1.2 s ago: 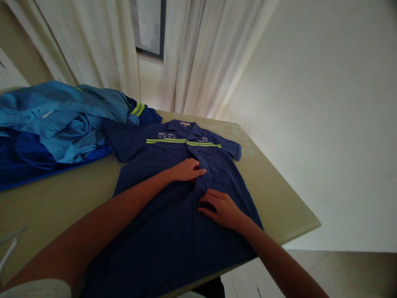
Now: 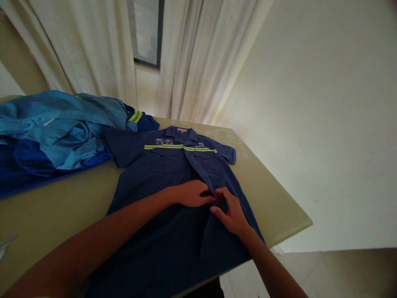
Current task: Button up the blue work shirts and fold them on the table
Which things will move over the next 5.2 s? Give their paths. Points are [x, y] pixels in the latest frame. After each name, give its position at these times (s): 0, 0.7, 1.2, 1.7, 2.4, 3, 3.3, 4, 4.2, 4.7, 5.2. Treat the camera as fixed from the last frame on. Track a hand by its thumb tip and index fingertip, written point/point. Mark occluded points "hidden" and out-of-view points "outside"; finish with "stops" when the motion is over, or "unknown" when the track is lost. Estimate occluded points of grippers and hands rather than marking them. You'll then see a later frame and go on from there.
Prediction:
navy work shirt with yellow chest stripe: [183, 189] [184, 189] [181, 190] [182, 190] [182, 190] [183, 188] [184, 186] [183, 183] stops
left hand: [213, 200]/[212, 200] [211, 208]/[213, 197] [202, 247]/[200, 238] [206, 249]/[205, 241] [203, 207]/[199, 206] [188, 169]/[187, 160] [183, 169]/[186, 160] [184, 160]/[186, 158] [183, 162]/[187, 162] [187, 167]/[187, 166] [187, 167]/[188, 167]
right hand: [210, 206]/[213, 195] [214, 239]/[218, 203] [255, 214]/[253, 207] [256, 217]/[256, 210] [252, 237]/[244, 234] [205, 213]/[206, 211] [183, 170]/[190, 164] [194, 164]/[193, 162] stops

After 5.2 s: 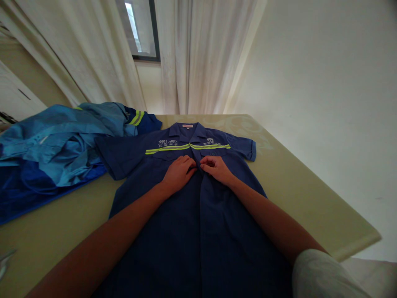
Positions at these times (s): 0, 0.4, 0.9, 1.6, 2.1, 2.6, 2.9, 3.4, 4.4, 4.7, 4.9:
left hand: [194, 169]/[195, 168] [194, 169]/[194, 170] [194, 169]/[193, 170] [195, 168]/[197, 163] [193, 167]/[196, 166] [194, 170]/[196, 166] [195, 168]/[196, 166] [195, 169]/[194, 166] [196, 168]/[197, 167] [196, 166]/[200, 161] [196, 164]/[200, 158]
right hand: [200, 167]/[200, 166] [198, 169]/[198, 168] [197, 166]/[197, 169] [199, 171]/[196, 170] [198, 170]/[196, 169] [198, 168]/[197, 169] [198, 167]/[197, 168] [197, 168]/[197, 168] [201, 162]/[200, 162] [195, 170]/[202, 172] [196, 194]/[199, 184]

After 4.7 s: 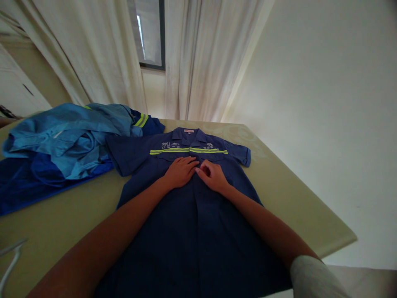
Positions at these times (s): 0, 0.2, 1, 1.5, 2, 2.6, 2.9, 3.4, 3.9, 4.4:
left hand: [196, 168]/[200, 164] [196, 166]/[200, 161] [199, 192]/[198, 190] [200, 192]/[201, 191] [200, 192]/[199, 192] [200, 192]/[200, 192] [201, 191]/[200, 192] [199, 191]/[200, 191] [199, 191]/[201, 185] [200, 192]/[200, 193]
right hand: [196, 172]/[202, 173] [195, 194]/[198, 184] [203, 188]/[204, 187] [208, 196]/[204, 191] [208, 190]/[207, 191] [207, 192]/[207, 193] [206, 192]/[207, 192] [205, 191]/[204, 193] stops

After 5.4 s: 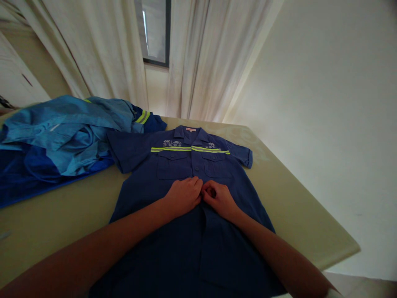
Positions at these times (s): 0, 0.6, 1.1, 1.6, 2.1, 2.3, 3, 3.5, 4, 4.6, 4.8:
navy work shirt with yellow chest stripe: [190, 188] [191, 187] [191, 187] [190, 177] [192, 170] stops
left hand: [200, 194]/[199, 190] [202, 195]/[198, 192] [203, 192]/[199, 190] [182, 162]/[179, 151] [180, 157]/[179, 150] [188, 170]/[186, 171] [208, 202]/[210, 200] [210, 201]/[209, 200] [214, 202]/[210, 202] [212, 200]/[209, 200] [212, 197]/[209, 198]
right hand: [203, 193]/[203, 193] [207, 186]/[205, 185] [206, 186]/[199, 177] [204, 176]/[197, 164] [211, 189]/[208, 182] [199, 205]/[204, 190] [228, 189]/[220, 181] [220, 203]/[221, 200] [217, 202]/[220, 201] [220, 202]/[217, 201] [219, 200]/[217, 199]

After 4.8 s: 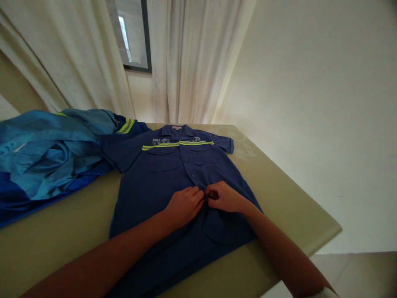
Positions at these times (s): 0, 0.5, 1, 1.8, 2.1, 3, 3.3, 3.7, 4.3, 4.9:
navy work shirt with yellow chest stripe: [181, 174] [178, 173] [180, 174] [186, 177] [186, 176] [185, 177] [185, 182] [185, 183] [186, 185] [191, 198]
left hand: [203, 201]/[201, 202] [203, 199]/[202, 199] [202, 199]/[202, 197] [197, 205]/[196, 208] [200, 201]/[196, 207] [195, 199]/[197, 195] [195, 202]/[196, 201] [194, 205]/[194, 201] [199, 206]/[195, 205] outside/[127, 261]
right hand: [211, 203]/[209, 202] [207, 201]/[207, 201] [207, 199]/[206, 202] [204, 205]/[200, 203] [202, 203]/[201, 203] [200, 199]/[198, 198] [200, 201]/[200, 202] [199, 202]/[199, 203] [204, 192]/[201, 193] [249, 247]/[239, 232]

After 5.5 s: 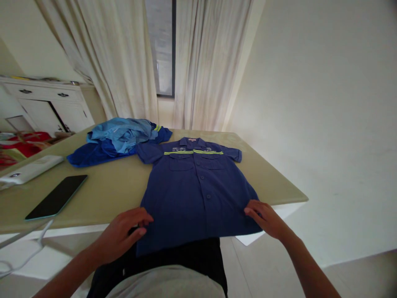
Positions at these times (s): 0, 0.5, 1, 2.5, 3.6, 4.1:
navy work shirt with yellow chest stripe: [195, 177] [195, 176] [196, 193] [197, 203] [194, 197] [193, 201]
left hand: [148, 221]/[152, 217] [147, 151]/[142, 153] [140, 162]/[132, 154] [163, 160]/[162, 157] [163, 160]/[159, 164] [163, 164]/[160, 164]
right hand: [244, 206]/[248, 216] [201, 191]/[198, 176] [208, 188]/[204, 179] [215, 150]/[216, 148] [223, 146]/[222, 151] [221, 159]/[223, 157]

